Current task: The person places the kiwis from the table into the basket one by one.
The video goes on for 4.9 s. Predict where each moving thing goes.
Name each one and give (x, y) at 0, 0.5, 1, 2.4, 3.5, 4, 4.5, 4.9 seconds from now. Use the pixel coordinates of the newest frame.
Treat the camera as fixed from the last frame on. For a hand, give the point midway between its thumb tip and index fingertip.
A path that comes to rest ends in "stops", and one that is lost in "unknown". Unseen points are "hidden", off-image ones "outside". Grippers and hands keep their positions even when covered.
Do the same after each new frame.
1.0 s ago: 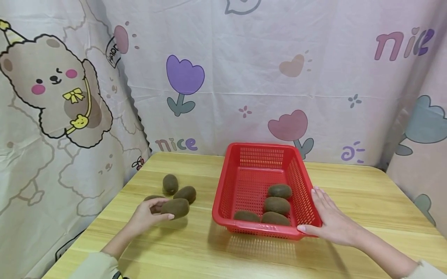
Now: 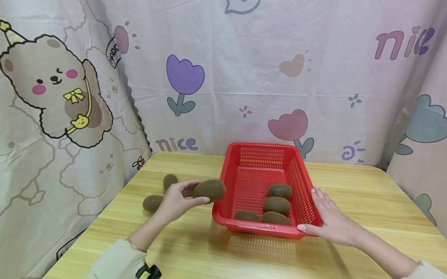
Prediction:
brown kiwi: (210, 191) (231, 188) (245, 188) (249, 200) stops
left hand: (200, 193) (224, 190) (240, 191) (249, 198) (200, 188) (186, 194) (180, 197) (179, 197)

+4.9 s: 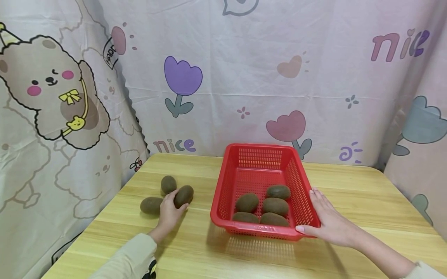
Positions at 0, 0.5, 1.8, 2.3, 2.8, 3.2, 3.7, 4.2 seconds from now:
brown kiwi: (183, 197) (184, 195) (198, 175) (217, 171) (235, 174) (244, 184) (249, 188) (243, 175)
left hand: (176, 199) (177, 198) (190, 178) (209, 173) (230, 175) (242, 186) (244, 189) (239, 181)

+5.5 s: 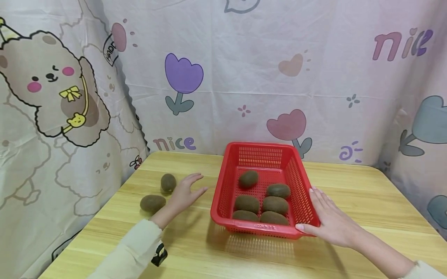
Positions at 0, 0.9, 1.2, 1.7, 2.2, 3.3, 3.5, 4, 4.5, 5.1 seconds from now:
brown kiwi: (153, 203) (153, 203) (153, 203) (153, 204) (153, 205) (170, 193) (174, 190) (188, 187) (214, 184) (237, 185)
left hand: (200, 183) (163, 192) (155, 196) (148, 203) (146, 204) (161, 191) (166, 188) (182, 186) (208, 184) (233, 184)

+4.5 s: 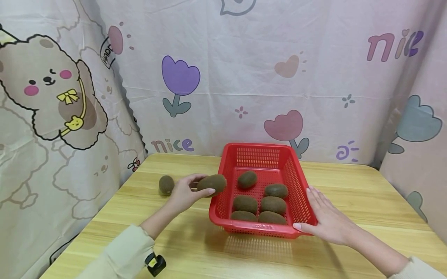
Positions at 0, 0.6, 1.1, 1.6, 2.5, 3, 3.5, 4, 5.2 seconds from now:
brown kiwi: (212, 185) (235, 186) (247, 186) (250, 184) (240, 190) stops
left hand: (206, 185) (231, 185) (245, 185) (248, 184) (237, 172) (209, 164) (188, 170) (172, 179) (160, 186)

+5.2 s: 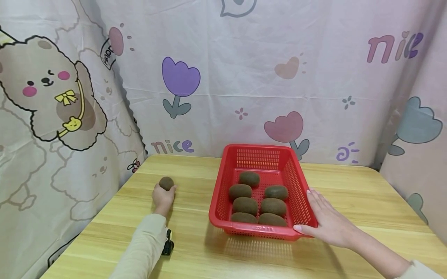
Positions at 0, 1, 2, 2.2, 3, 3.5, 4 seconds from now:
brown kiwi: (166, 184) (168, 186) (182, 176) (184, 175) (208, 172) (226, 178) (246, 188)
left hand: (160, 187) (161, 188) (175, 178) (177, 176) (202, 173) (220, 179) (242, 190)

